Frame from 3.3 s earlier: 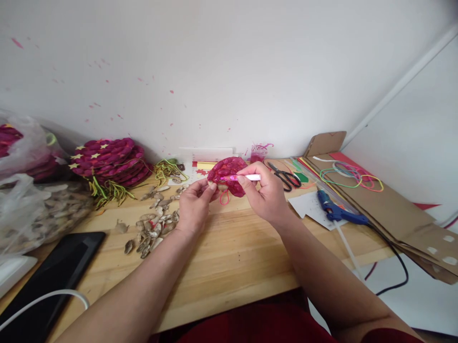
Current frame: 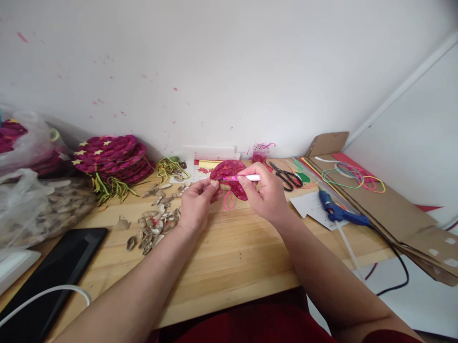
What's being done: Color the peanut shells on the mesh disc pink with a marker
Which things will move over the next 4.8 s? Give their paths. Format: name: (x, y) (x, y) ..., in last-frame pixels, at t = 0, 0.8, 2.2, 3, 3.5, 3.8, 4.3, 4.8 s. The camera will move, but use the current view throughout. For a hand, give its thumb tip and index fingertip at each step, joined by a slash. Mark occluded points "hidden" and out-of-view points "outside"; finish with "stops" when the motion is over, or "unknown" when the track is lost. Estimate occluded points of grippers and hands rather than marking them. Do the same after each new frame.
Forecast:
white and pink marker: (240, 178) (247, 174) hidden (273, 140) (265, 145) (268, 142) (264, 158) (238, 183)

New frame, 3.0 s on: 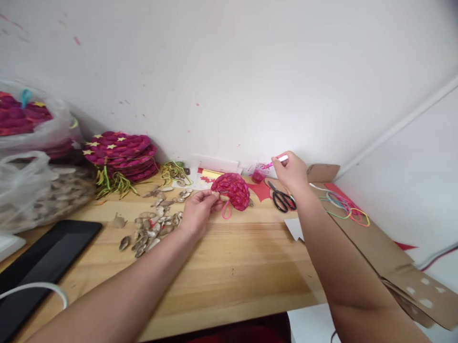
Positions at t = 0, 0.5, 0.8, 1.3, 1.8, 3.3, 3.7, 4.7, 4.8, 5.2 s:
white and pink marker: (276, 162) (266, 165) (269, 163) (267, 178) (241, 197) (238, 203) stops
right hand: (273, 157)/(275, 161) (262, 165)/(265, 168) (266, 162)/(268, 165) (265, 173)/(267, 176) (239, 197)/(240, 196) (234, 203)/(233, 203) (233, 201)/(232, 201) (235, 203)/(234, 204) stops

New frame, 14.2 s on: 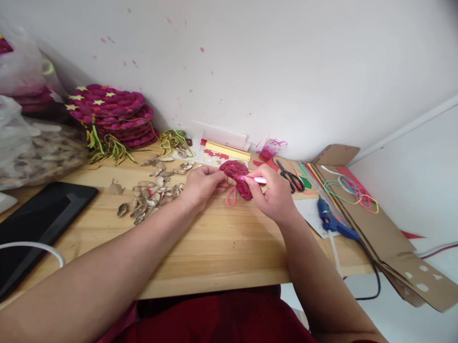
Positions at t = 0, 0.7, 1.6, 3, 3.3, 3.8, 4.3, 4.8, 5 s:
white and pink marker: (252, 179) (256, 176) (256, 175) (258, 175) (258, 175) (261, 174) (257, 176) (258, 175) (261, 174)
right hand: (247, 178)/(249, 182) (251, 175)/(253, 180) (253, 173)/(254, 177) (254, 173)/(255, 177) (254, 173)/(255, 177) (253, 173)/(254, 177) (252, 173)/(253, 177) (254, 172)/(255, 176) (257, 171)/(258, 174)

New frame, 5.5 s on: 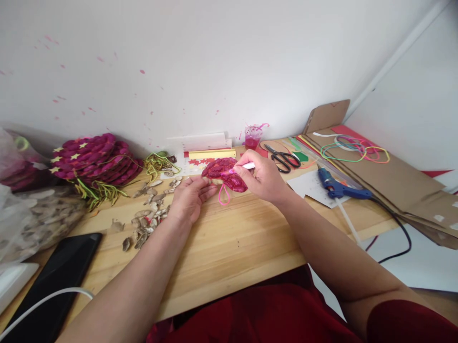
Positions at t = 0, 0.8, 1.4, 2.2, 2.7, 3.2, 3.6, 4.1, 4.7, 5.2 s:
white and pink marker: (241, 168) (239, 170) (236, 172) (242, 166) (238, 171) (233, 174) (261, 147) (262, 124) (260, 125) (272, 126)
right hand: (235, 167)/(239, 170) (233, 169)/(237, 172) (231, 172)/(234, 176) (237, 164)/(240, 168) (232, 171)/(235, 174) (231, 173)/(234, 176) (257, 141)/(261, 144) (255, 122)/(260, 127) (253, 123)/(258, 128) (265, 120)/(271, 127)

